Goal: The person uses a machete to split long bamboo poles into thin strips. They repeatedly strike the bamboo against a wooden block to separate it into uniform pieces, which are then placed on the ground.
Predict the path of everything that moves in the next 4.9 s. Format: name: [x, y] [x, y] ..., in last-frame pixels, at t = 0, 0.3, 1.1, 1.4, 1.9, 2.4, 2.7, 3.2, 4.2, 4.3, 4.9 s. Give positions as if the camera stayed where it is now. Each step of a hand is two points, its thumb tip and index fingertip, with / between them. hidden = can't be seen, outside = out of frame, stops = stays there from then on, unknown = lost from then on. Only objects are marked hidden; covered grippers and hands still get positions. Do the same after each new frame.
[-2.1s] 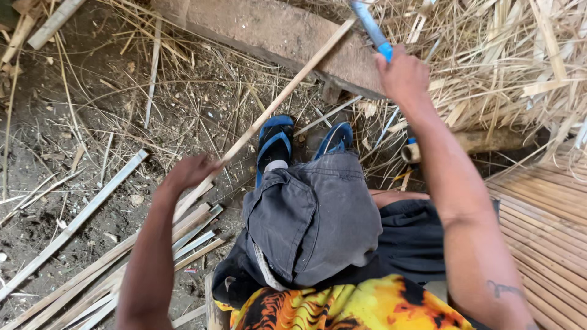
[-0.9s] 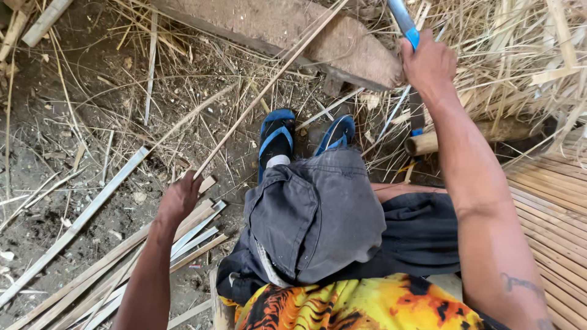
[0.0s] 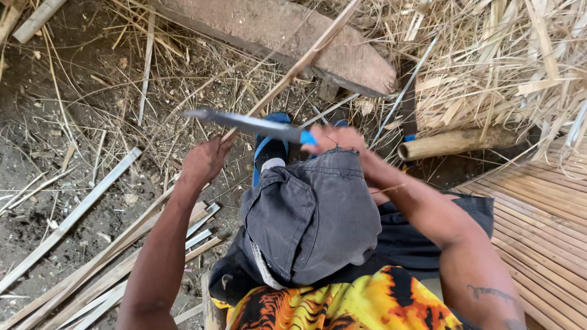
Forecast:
machete with blue handle: [266, 126] [364, 33] [325, 58] [328, 48] [390, 28] [338, 45] [287, 66] [292, 103] [416, 10] [321, 47] [285, 63]
long thin tan bamboo strip: [243, 124] [238, 135] [235, 133] [241, 129] [242, 139] [271, 120] [269, 120] [253, 136] [231, 142] [234, 136] [238, 136]
left hand: [227, 142]/[219, 155] [223, 156]/[214, 162] [205, 165]/[204, 161] [230, 149]/[220, 163] [206, 172]/[206, 177] [302, 76]/[303, 91] [264, 126]/[264, 141] [233, 157]/[234, 169] [216, 168]/[211, 170] [225, 155]/[220, 156] [226, 156]/[223, 154]
right hand: [322, 117]/[337, 110] [371, 66]/[388, 70] [347, 98]/[364, 92] [344, 91]/[358, 84] [394, 58]/[411, 64] [350, 80]/[363, 87] [319, 114]/[335, 108] [347, 120]/[350, 114] [413, 40]/[424, 51] [349, 89]/[351, 91] [324, 105]/[342, 97]

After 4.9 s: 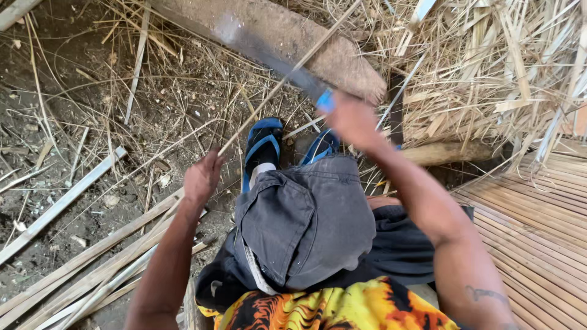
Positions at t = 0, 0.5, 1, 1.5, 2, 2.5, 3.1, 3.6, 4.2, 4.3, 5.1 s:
machete with blue handle: [286, 70] [432, 25] [379, 37] [281, 111] [394, 5] [424, 30] [445, 36] [346, 44] [346, 90] [325, 74] [306, 56]
long thin tan bamboo strip: [234, 139] [236, 135] [242, 123] [250, 123] [250, 100] [238, 119] [219, 146] [222, 147] [203, 170] [197, 180] [90, 278]
left hand: [221, 159]/[218, 157] [223, 161]/[217, 152] [234, 143]/[223, 129] [244, 142]/[230, 143] [207, 158]/[198, 148] [210, 154]/[208, 142] [198, 180]/[195, 171] [219, 166]/[219, 163] [261, 120]/[255, 106] [267, 120]/[261, 105] [198, 205]/[199, 202]
right hand: [322, 111]/[339, 104] [428, 54]/[439, 62] [384, 81]/[392, 90] [325, 121]/[341, 113] [405, 51]/[418, 56] [419, 74]/[424, 83] [433, 54]/[438, 68] [366, 88]/[377, 94] [343, 112]/[351, 111] [338, 118]/[346, 116] [345, 134]/[347, 135]

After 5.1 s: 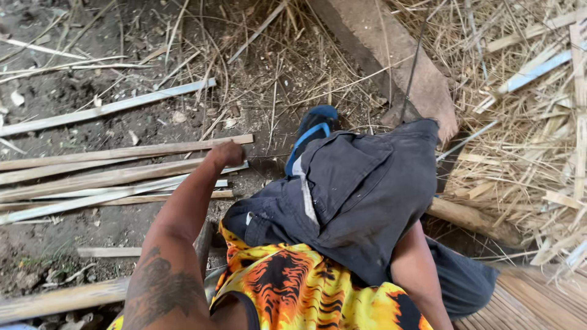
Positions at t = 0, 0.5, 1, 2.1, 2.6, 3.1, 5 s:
machete with blue handle: [411, 78] [419, 88] [416, 85] [403, 105] [409, 126] [452, 132] [392, 53]
short pale bamboo sliver: [257, 33] [257, 33] [257, 33] [256, 92] hidden hidden hidden
left hand: [241, 161]/[241, 160] [231, 102]/[236, 96] [262, 11]/outside [243, 113]/[239, 109] unknown
right hand: [409, 160]/[409, 163] [400, 157]/[397, 162] [390, 138]/[385, 144] [383, 146]/[377, 149] [392, 150]/[386, 155] [428, 164]/[429, 157] [376, 108]/[373, 107]

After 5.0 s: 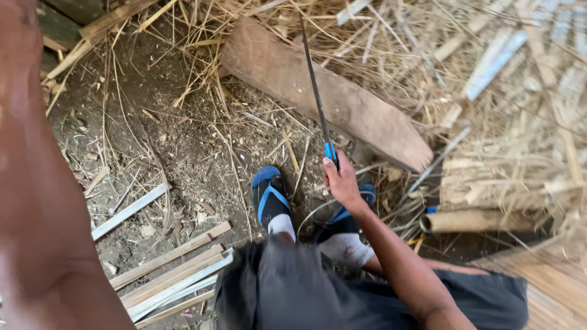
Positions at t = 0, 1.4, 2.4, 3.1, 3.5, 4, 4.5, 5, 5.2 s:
machete with blue handle: [318, 103] [420, 126] [330, 136] [313, 142] [298, 166] [348, 102] [306, 137] [369, 91] [404, 94]
long bamboo slat: hidden [386, 122] [372, 132] [368, 134] [353, 140] [339, 148] [322, 154] [297, 147] [291, 169]
left hand: [49, 13]/[27, 0] [320, 153]/[317, 151] [293, 177]/[289, 186] [292, 184]/[281, 176] [276, 199]/[264, 191] [305, 168]/[287, 165] [261, 202]/[247, 200] [215, 222]/[199, 221] [220, 243]/[199, 222]
right hand: [325, 159]/[324, 156] [413, 170]/[421, 165] [375, 154]/[384, 158] [353, 167]/[369, 163] [366, 158]/[372, 147] [369, 143]/[376, 147] [352, 169]/[363, 162] [402, 122]/[416, 138] [417, 121]/[433, 122]

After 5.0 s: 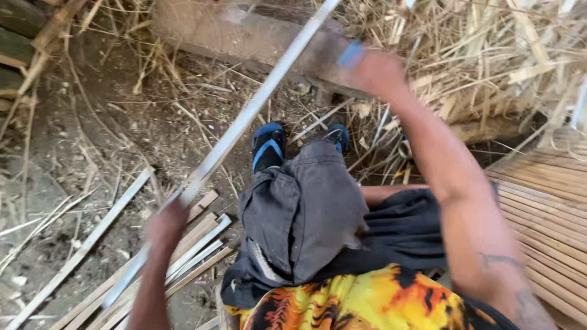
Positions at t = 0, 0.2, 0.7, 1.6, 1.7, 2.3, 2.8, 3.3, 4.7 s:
machete with blue handle: [307, 39] [345, 33] [294, 55] [258, 133] [330, 34] [350, 35] [356, 47] [361, 38] [357, 44]
long bamboo slat: [248, 114] [246, 136] [267, 103] [243, 140] [237, 143] [242, 152] [226, 144] [248, 134] [255, 124]
pale peeled bamboo skin: hidden [206, 178] [206, 178] [206, 178] [206, 178] [206, 178] [222, 136] [241, 141] [210, 160]
left hand: [192, 206]/[178, 208] [201, 224]/[177, 209] [281, 102]/[269, 100] [210, 183]/[203, 184] [199, 207]/[190, 207] [215, 211]/[197, 202] [286, 101]/[267, 78] [248, 149]/[236, 143] [263, 135]/[242, 109]
right hand: [349, 63]/[367, 77] [364, 58]/[382, 56] [324, 94]/[338, 96] [308, 129]/[314, 122] [345, 75]/[368, 78] [366, 72]/[386, 67] [358, 76]/[373, 71] [364, 57]/[378, 58] [369, 74]/[385, 74]

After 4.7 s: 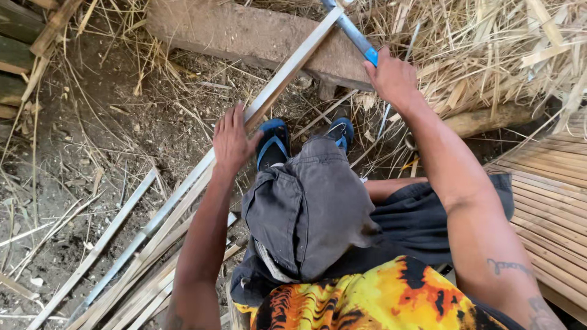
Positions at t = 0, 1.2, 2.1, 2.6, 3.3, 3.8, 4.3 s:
machete with blue handle: [353, 33] [270, 71] [348, 52] [310, 53] [341, 60] [335, 61] [331, 61]
long bamboo slat: [252, 121] [233, 164] [192, 144] stops
pale peeled bamboo skin: [209, 159] [223, 170] [276, 36] [292, 50] [257, 92] [298, 53] [187, 12]
left hand: [262, 132]/[239, 106] [219, 188]/[209, 188] [266, 71]/[263, 69] [278, 84]/[277, 86] [238, 119]/[224, 102] [277, 101]/[273, 99] [251, 80]/[248, 81]
right hand: [367, 64]/[384, 63] [315, 97]/[334, 86] [347, 104]/[340, 111] [326, 98]/[325, 110] [346, 112]/[335, 124] [337, 114]/[333, 117] [339, 115]/[333, 125]

